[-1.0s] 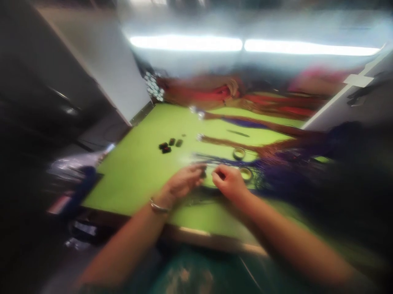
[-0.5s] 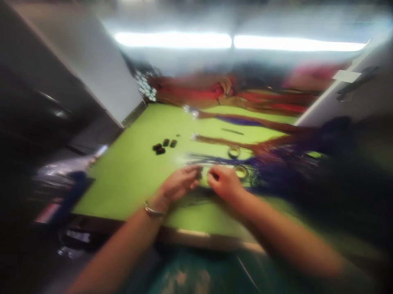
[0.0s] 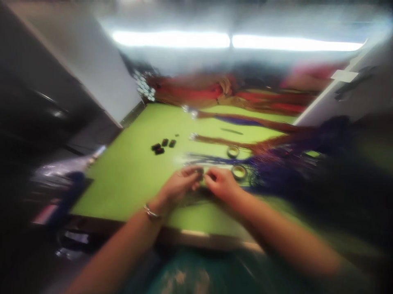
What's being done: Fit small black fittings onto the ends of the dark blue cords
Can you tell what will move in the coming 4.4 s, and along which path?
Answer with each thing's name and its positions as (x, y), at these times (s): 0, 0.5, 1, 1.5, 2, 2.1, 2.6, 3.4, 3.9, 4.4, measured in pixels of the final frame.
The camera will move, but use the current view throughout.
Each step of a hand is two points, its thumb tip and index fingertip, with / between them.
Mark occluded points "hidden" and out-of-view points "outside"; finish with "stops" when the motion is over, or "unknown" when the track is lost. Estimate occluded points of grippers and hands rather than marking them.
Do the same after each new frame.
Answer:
small black fitting: (200, 175) (200, 180) (199, 214) (193, 173) (197, 174) (197, 175) (197, 174) (200, 175) (205, 165) (201, 165)
thin dark cord: (204, 179) (203, 183) (208, 223) (210, 181) hidden hidden hidden hidden hidden hidden
dark blue cord: hidden hidden (192, 164) (205, 164) (205, 170) (205, 171) (204, 173) (204, 174) (214, 168) (211, 170)
thin brown cord: hidden hidden hidden hidden hidden hidden hidden hidden (200, 136) (218, 116)
left hand: (202, 175)/(203, 169) (200, 179)/(203, 174) (201, 212)/(212, 209) (194, 174)/(195, 167) (197, 176)/(199, 167) (198, 176)/(200, 168) (198, 176)/(200, 170) (199, 174)/(202, 169) (207, 164)/(209, 159) (202, 164)/(204, 160)
right hand: (207, 177)/(209, 183) (205, 182)/(207, 188) (194, 168)/(194, 170) (209, 165)/(208, 169) (207, 175)/(209, 181) (207, 175)/(209, 181) (206, 175)/(207, 178) (206, 174)/(206, 179) (201, 139)/(202, 140) (216, 111)/(215, 115)

